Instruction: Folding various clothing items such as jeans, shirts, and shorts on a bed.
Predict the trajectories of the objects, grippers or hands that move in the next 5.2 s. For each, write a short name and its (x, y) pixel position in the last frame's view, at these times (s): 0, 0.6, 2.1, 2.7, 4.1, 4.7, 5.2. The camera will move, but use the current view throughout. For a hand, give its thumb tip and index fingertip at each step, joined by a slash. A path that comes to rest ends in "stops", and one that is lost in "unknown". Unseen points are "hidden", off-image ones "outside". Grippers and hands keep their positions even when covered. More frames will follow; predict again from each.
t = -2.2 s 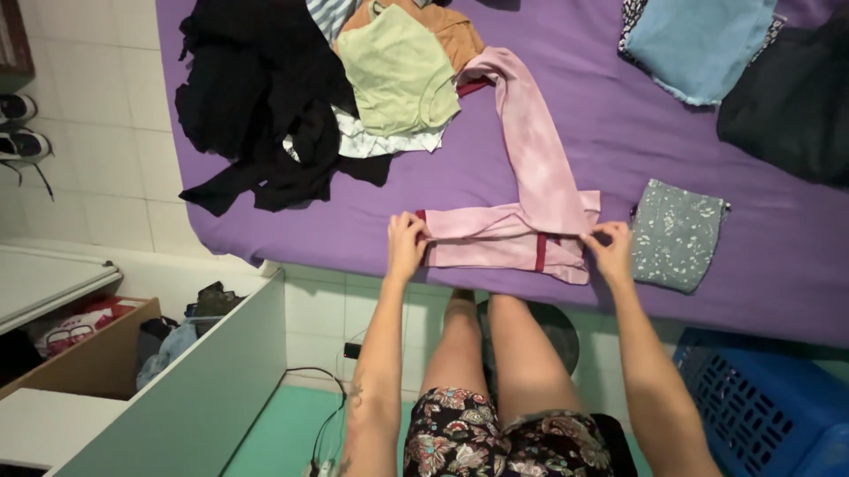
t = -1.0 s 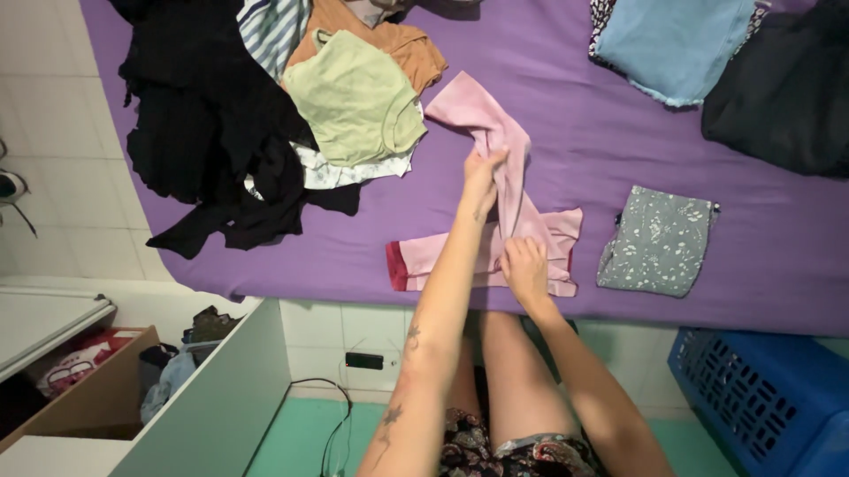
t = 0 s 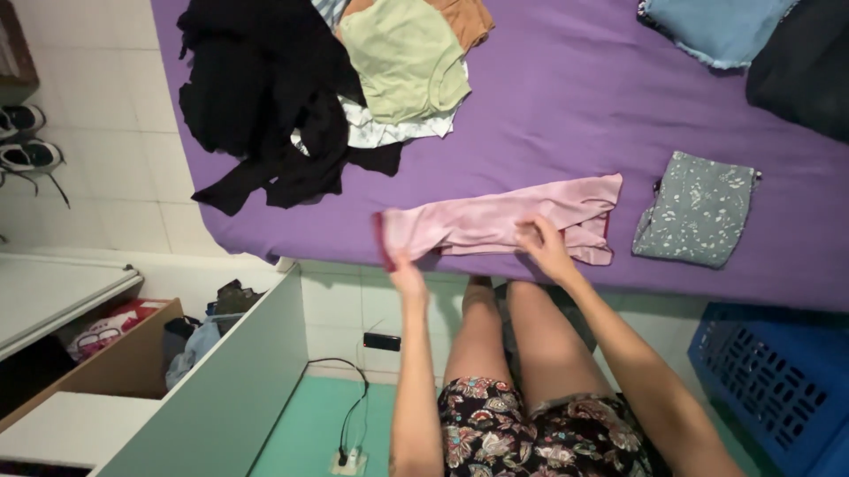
pink long-sleeve top with red trim: (504, 221) (520, 219) (539, 229) (670, 233) (638, 276) stops
light green long-sleeve top with ties: (403, 57) (403, 57) (403, 57) (403, 57) (403, 57) (316, 120) (204, 170)
left hand: (406, 243)/(397, 226) (471, 235)/(436, 216) (520, 241)/(504, 220) (630, 348)/(643, 322) (509, 372)/(510, 361) (381, 349)/(384, 343) (352, 323)/(347, 310)
right hand: (521, 234)/(519, 225) (538, 212)/(540, 210) (561, 238)/(554, 245) (666, 255)/(658, 244) (587, 239)/(601, 215) (387, 164)/(391, 154) (354, 225)/(343, 207)

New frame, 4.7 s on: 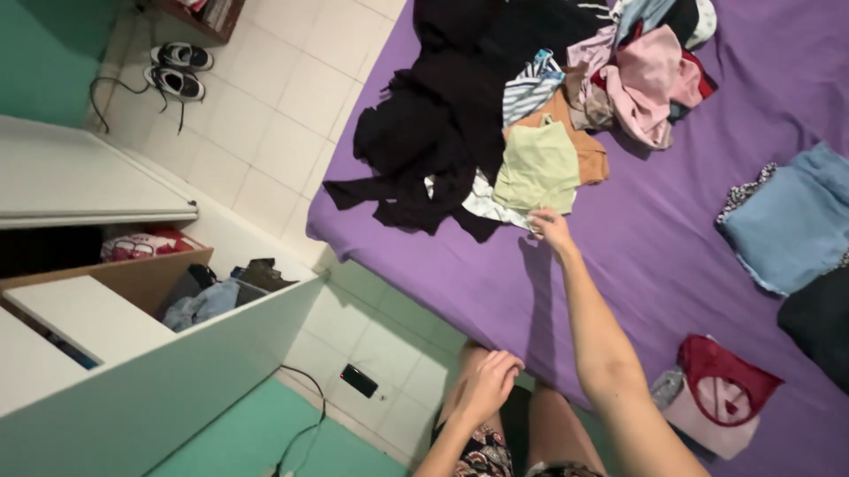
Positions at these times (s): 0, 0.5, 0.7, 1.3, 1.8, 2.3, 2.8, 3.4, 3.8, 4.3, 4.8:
light green long-sleeve top with ties: (539, 170) (529, 180) (534, 235) (553, 367) (543, 406) (604, 441) outside outside outside outside outside
left hand: (515, 371)/(519, 367) (500, 338)/(503, 325) (505, 327)/(498, 296) (573, 400)/(581, 389) (587, 442)/(584, 442) (548, 428)/(565, 425) outside outside outside outside outside
right hand: (529, 220)/(533, 213) (514, 259)/(508, 240) (520, 329)/(511, 306) (601, 429)/(607, 405) (603, 429)/(606, 412) (648, 455)/(649, 443) outside outside outside outside outside

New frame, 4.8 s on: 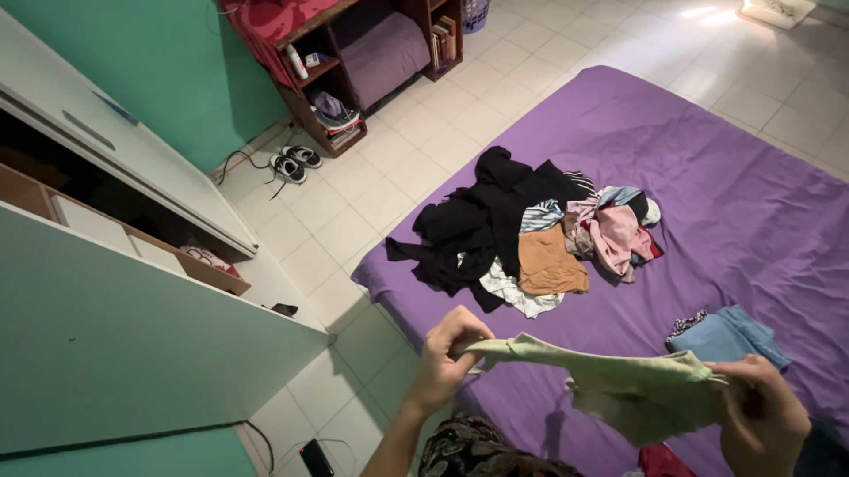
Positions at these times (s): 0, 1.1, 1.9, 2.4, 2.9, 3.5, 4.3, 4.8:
light green long-sleeve top with ties: (624, 384) (632, 395) (595, 399) (593, 388) (606, 403) (613, 402) (567, 400) (597, 374)
left hand: (483, 347)/(487, 340) (496, 374)/(494, 370) (460, 368)/(463, 373) (457, 359)/(456, 370) (465, 376)/(470, 389) (486, 393)/(490, 396) (442, 323)/(440, 324) (399, 312)/(408, 290)
right hand: (714, 378)/(716, 371) (789, 417)/(798, 409) (691, 421)/(696, 389) (683, 396)/(685, 399) (735, 397)/(732, 403) (708, 396)/(710, 400) (680, 473)/(682, 445) (737, 441)/(734, 412)

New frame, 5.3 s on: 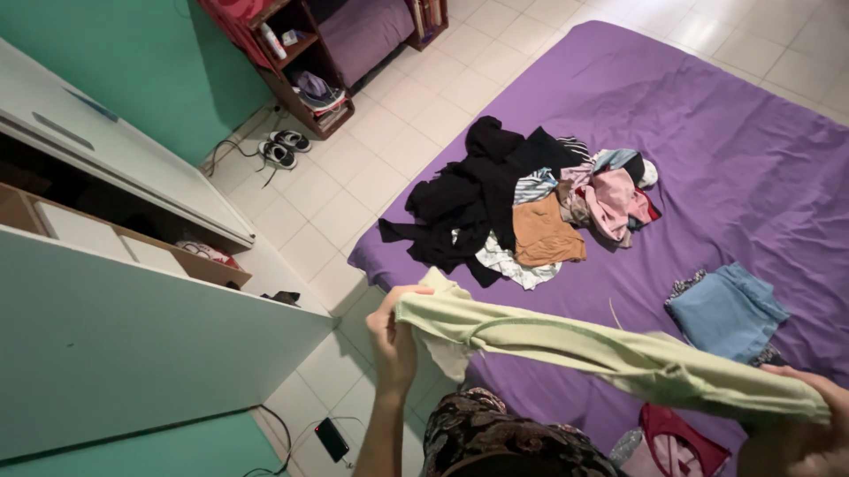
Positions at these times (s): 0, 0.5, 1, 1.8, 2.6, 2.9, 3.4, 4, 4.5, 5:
light green long-sleeve top with ties: (610, 358) (628, 369) (623, 381) (454, 356) (552, 329) (548, 333) (565, 335) (547, 341) (553, 332) (555, 334)
left hand: (401, 303)/(427, 292) (423, 301)/(439, 294) (410, 285)/(429, 287) (415, 216)/(419, 213) (541, 378)/(553, 367) (520, 370)/(529, 353) (556, 382)/(560, 375) (515, 379)/(531, 365) (513, 285)/(503, 271) (514, 264)/(515, 259)

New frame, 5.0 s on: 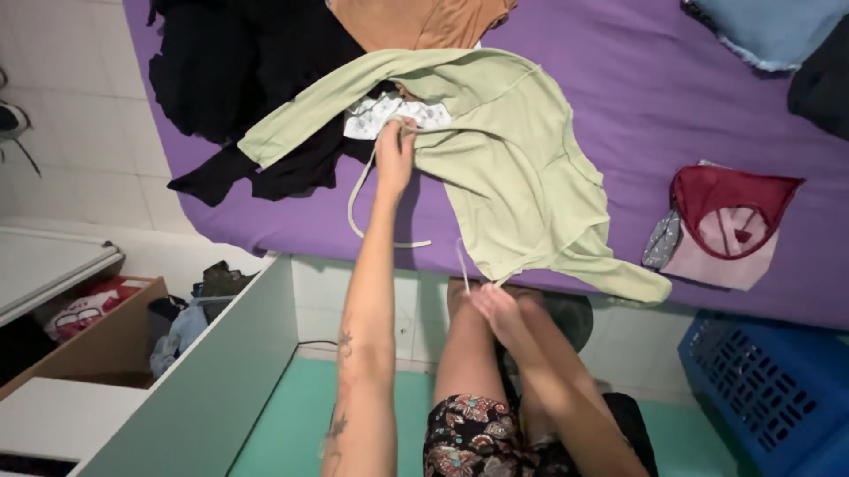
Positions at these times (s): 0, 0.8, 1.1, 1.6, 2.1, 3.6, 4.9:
left hand: (411, 134)/(407, 125) (494, 248)/(480, 245) (492, 233)/(485, 237) (464, 235)/(457, 237) (426, 159)/(415, 143) (497, 280)/(488, 271) (486, 280)/(474, 275)
right hand: (488, 284)/(484, 284) (575, 307)/(580, 286) (613, 215)/(626, 203) (614, 181)/(623, 167) (545, 95)/(545, 85) (568, 231)/(559, 214) (620, 294)/(630, 284)

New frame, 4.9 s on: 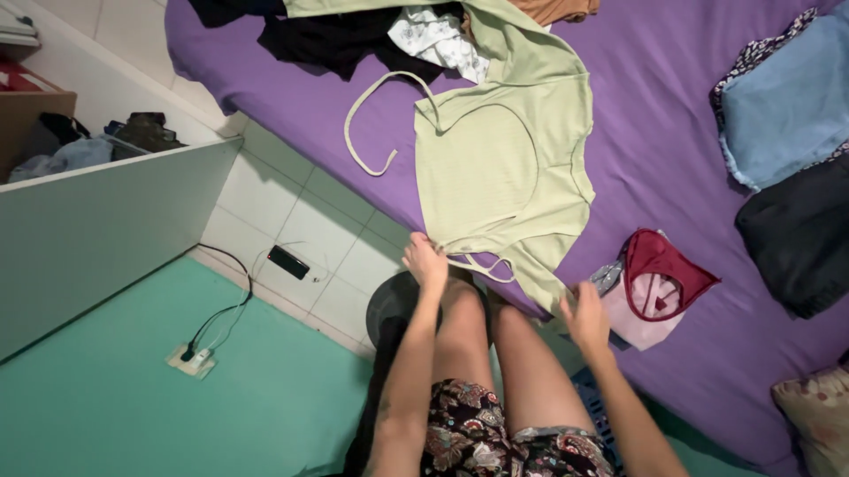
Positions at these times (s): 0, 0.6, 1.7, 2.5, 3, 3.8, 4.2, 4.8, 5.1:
light green long-sleeve top with ties: (501, 170) (495, 168) (510, 148) (512, 153) (515, 152) (514, 151) (516, 153) (521, 162) (521, 164)
left hand: (440, 245)/(430, 236) (465, 261)/(470, 242) (463, 214)/(452, 205) (455, 214)/(450, 209) (458, 201)/(453, 197) (500, 196)/(511, 177) (525, 245)/(551, 207) (522, 227)/(526, 224) (434, 199)/(472, 205)
right hand: (561, 296)/(574, 290) (555, 326)/(565, 316) (573, 172)/(583, 170) (575, 152)/(586, 153) (574, 148)/(575, 145) (606, 108)/(609, 102) (636, 65)/(644, 46) (572, 268)/(585, 272) (430, 294)/(435, 292)

